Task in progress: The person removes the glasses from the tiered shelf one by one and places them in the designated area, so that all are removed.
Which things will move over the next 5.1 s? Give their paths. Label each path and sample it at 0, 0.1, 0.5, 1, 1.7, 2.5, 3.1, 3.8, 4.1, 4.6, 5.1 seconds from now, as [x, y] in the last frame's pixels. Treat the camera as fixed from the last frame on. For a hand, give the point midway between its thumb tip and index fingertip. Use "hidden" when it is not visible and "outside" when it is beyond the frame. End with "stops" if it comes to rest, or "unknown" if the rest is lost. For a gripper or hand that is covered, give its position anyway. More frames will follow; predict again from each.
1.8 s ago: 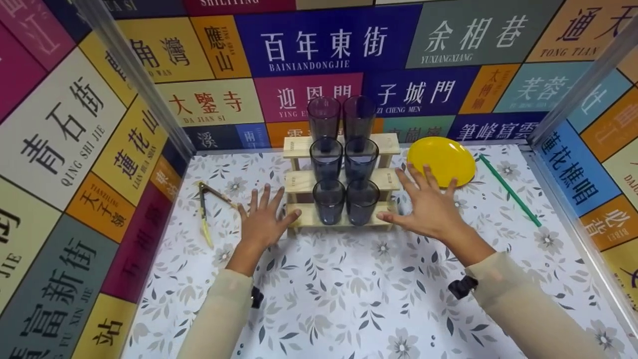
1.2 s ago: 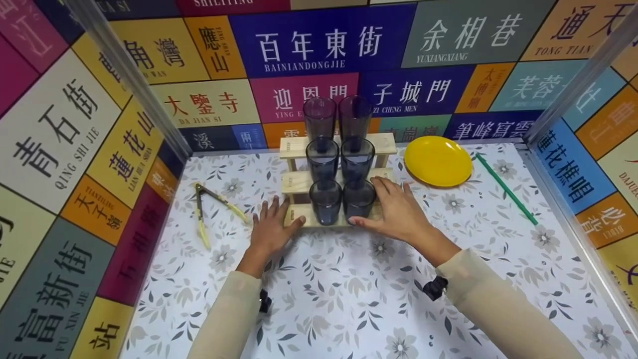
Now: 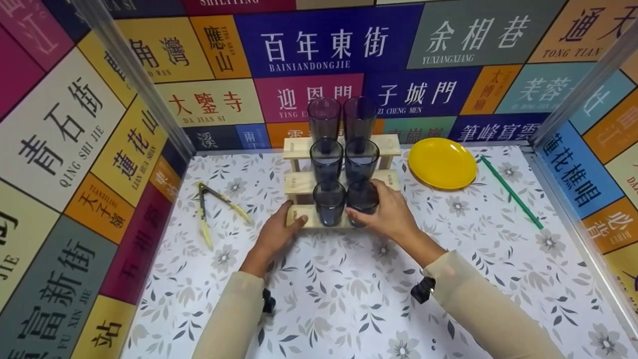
blue-gray drinking glass: [362, 202] [363, 202] [371, 202] [392, 198] [427, 194] stops
right hand: [363, 192] [364, 193] [372, 192] [393, 189] [428, 184] [433, 181] [431, 179] [431, 181] [431, 179] [437, 170] [417, 166]

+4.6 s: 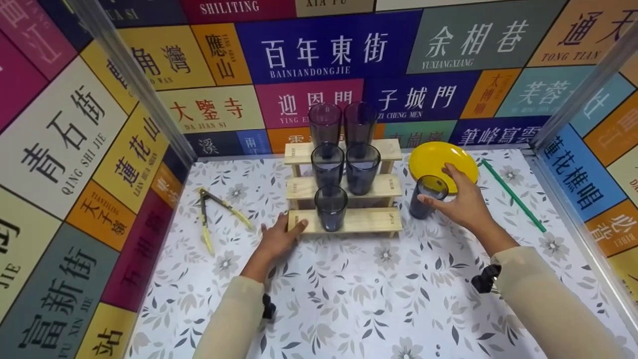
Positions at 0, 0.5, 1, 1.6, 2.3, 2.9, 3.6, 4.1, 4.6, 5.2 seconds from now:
blue-gray drinking glass: [331, 208] [331, 208] [331, 208] [331, 208] [331, 207] [330, 207] [335, 205] [344, 205] [360, 207] [389, 206]
right hand: [438, 174] [418, 171] [380, 188] [345, 201] [333, 198] [330, 195] [336, 192] [343, 195] [359, 199] [389, 197]

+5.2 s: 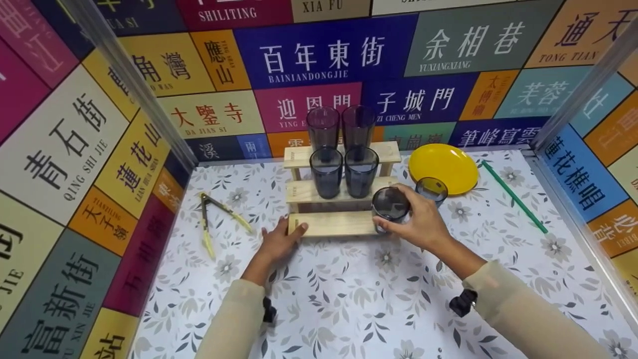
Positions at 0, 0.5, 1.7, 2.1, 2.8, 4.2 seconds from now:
blue-gray drinking glass: [389, 208] [410, 209] [464, 208] [465, 202] [460, 198] [456, 197]
right hand: [387, 200] [410, 200] [463, 196] [466, 188] stops

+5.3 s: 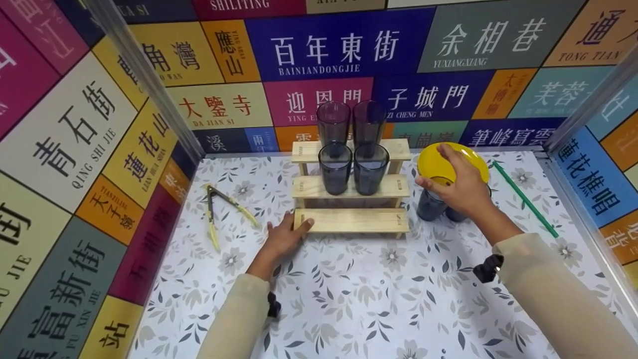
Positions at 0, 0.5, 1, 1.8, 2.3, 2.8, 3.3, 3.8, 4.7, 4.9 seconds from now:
blue-gray drinking glass: [370, 169] [370, 169] [370, 169] [370, 167] [370, 167] [370, 167] [378, 167] [390, 167] [418, 179] [424, 181]
right hand: [434, 157] [394, 155] [377, 157] [370, 152] [369, 152] [368, 151] [378, 149] [389, 150] [419, 164] [426, 167]

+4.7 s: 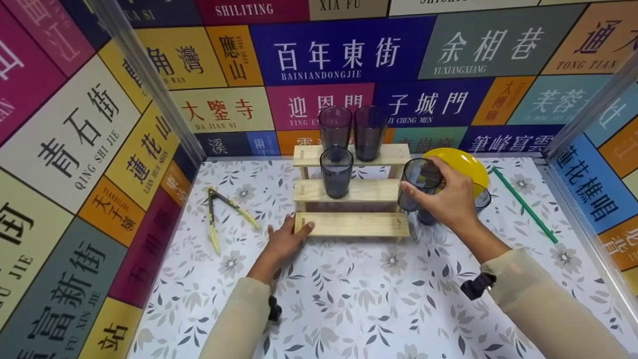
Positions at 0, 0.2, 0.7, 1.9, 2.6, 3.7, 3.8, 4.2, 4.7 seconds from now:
blue-gray drinking glass: [419, 183] [424, 186] [435, 196] [450, 222] [447, 230] [444, 229] [445, 230] [438, 226] [438, 226]
right hand: [419, 169] [426, 171] [436, 181] [448, 210] [447, 218] [447, 215] [447, 216] [451, 213] [456, 193]

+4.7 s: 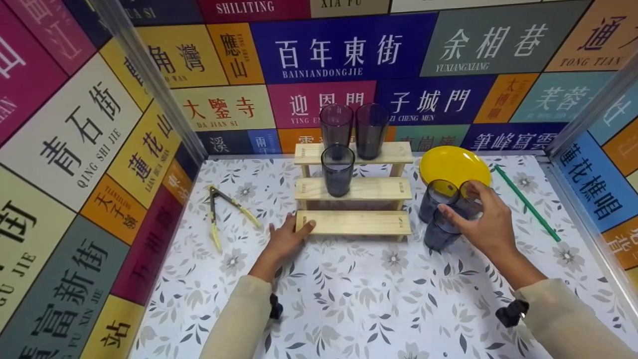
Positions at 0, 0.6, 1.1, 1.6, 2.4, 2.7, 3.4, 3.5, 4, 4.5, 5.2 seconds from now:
blue-gray drinking glass: [338, 170] [338, 170] [338, 170] [338, 170] [338, 169] [338, 169] [341, 169] [341, 169] [348, 172] [358, 172] [369, 172]
right hand: [458, 191] [414, 157] [366, 154] [347, 156] [339, 153] [337, 154] [341, 156] [342, 156] [346, 157] [356, 159] [368, 157]

